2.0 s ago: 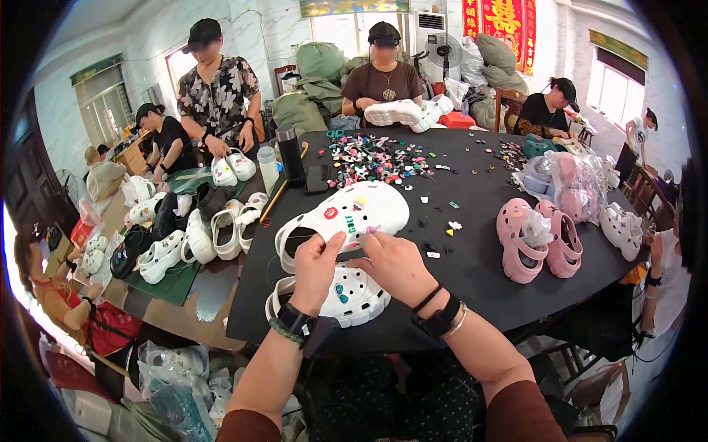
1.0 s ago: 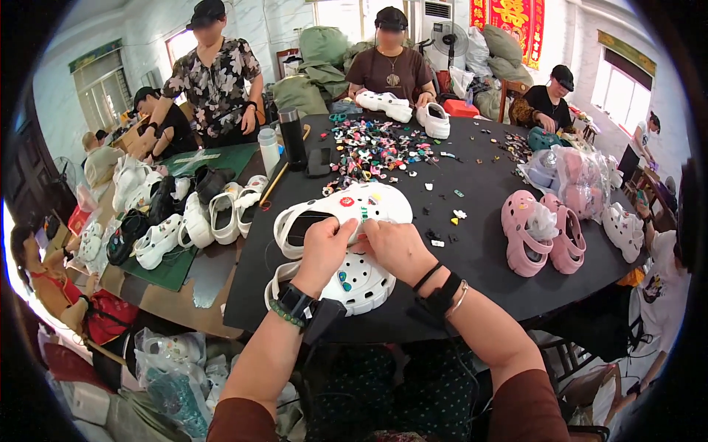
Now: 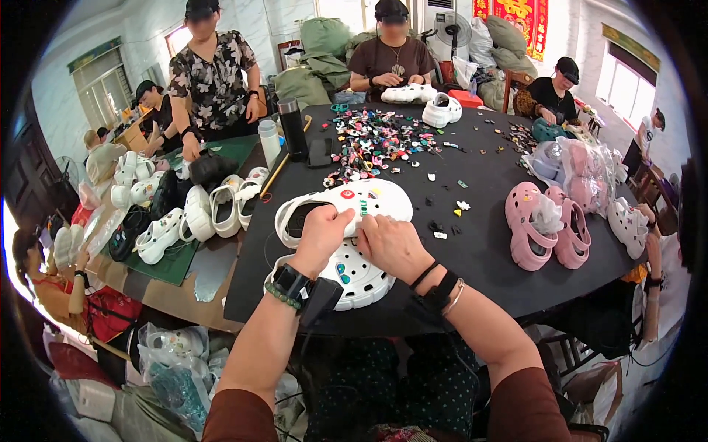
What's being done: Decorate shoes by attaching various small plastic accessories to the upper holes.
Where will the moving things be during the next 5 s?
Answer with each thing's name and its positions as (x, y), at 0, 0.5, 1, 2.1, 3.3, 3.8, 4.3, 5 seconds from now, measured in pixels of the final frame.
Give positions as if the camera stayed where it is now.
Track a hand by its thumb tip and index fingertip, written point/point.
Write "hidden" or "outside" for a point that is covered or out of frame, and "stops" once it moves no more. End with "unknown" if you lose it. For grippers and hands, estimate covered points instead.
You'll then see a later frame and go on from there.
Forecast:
small pink charm: hidden hidden (375, 217) (383, 228) (383, 232) (385, 232) (379, 232) (380, 227)
small yellow and lilac charm: (374, 193) (375, 195) (368, 193) hidden hidden hidden (440, 166) hidden
left hand: (351, 212)/(338, 230) (353, 212)/(341, 230) (348, 209)/(344, 221) (361, 230)/(345, 242) (358, 228)/(353, 234) (364, 228)/(356, 235) (357, 228)/(339, 235) (358, 223)/(338, 235)
right hand: (360, 234)/(372, 232) (355, 238)/(369, 234) (370, 251)/(375, 249) (384, 219)/(382, 194) (387, 203)/(392, 203) (394, 203)/(401, 210) (450, 157)/(443, 166) (446, 241)/(451, 224)

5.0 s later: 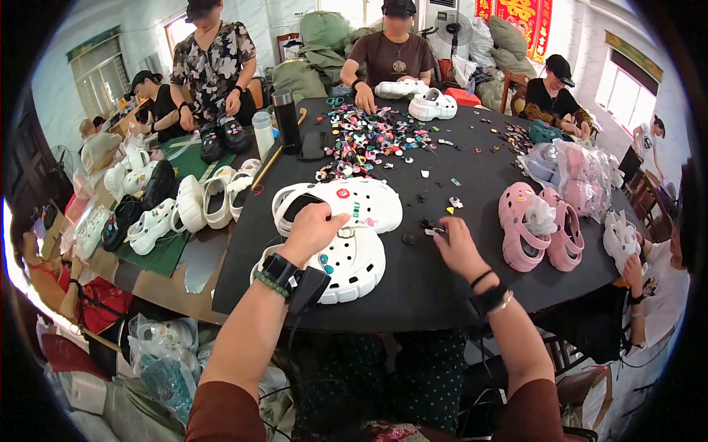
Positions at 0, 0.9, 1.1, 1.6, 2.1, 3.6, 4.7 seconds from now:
white clog with red and green charms: (341, 206) (337, 207) (315, 215) (298, 226) (276, 226) (181, 160) hidden
white clog with teal charm: (331, 266) (331, 266) (331, 266) (319, 280) (317, 271) (189, 173) (189, 173)
pink clog with red car and green charms: (562, 230) (562, 230) (562, 230) (562, 230) (562, 230) (562, 230) (554, 245)
small pink charm: (371, 222) (356, 214) (326, 210) (327, 214) (309, 204) hidden hidden
left hand: (348, 218)/(328, 229) (286, 232)/(281, 220) (278, 248)/(262, 242) (278, 287)/(259, 260) (288, 269)/(273, 265) (324, 283)/(320, 262) (320, 287)/(316, 269)
right hand: (436, 238)/(443, 222) (435, 268)/(442, 252) (435, 269)/(443, 253) (441, 267)/(446, 251) unknown

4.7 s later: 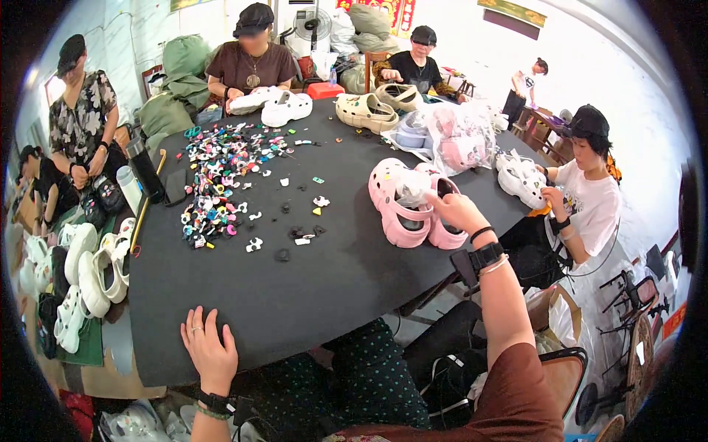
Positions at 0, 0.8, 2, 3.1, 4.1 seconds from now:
pink clog with paper stuffing: (398, 202) (327, 234) (210, 321) (179, 289) (179, 289)
pink clog with red car and green charms: (444, 209) (379, 200) (267, 302) (215, 321) (219, 320)
left hand: (222, 329)/(211, 313) (227, 325)/(215, 311) (208, 346)/(185, 314) (194, 308)/(200, 302) (213, 304)/(218, 292)
right hand: (426, 201)/(441, 207) (377, 241)/(389, 241) (305, 299)/(312, 272) (254, 403)/(235, 348) (317, 265)/(314, 254)

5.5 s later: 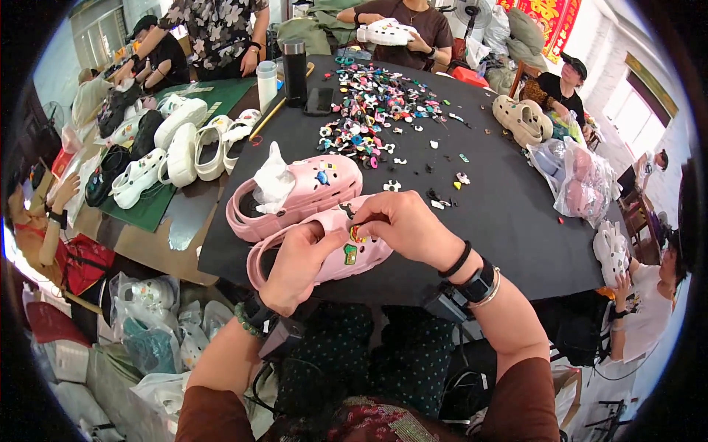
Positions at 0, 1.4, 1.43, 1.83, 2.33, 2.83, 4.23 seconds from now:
yellow and red charm: (357, 233) (362, 248) (361, 248) (360, 247) (360, 243) (350, 220) (354, 229)
left hand: (344, 233)/(349, 227) (355, 254)/(357, 249) (356, 253)/(357, 248) (357, 252)/(355, 247) (355, 250)/(352, 246) (277, 186)/(268, 180) (303, 177)/(273, 181)
right hand: (364, 230)/(360, 224) (374, 242)/(361, 205) (373, 243)/(361, 205) (373, 247)/(360, 208) (368, 245)/(359, 207) (359, 223)/(356, 197) (429, 177)/(432, 169)

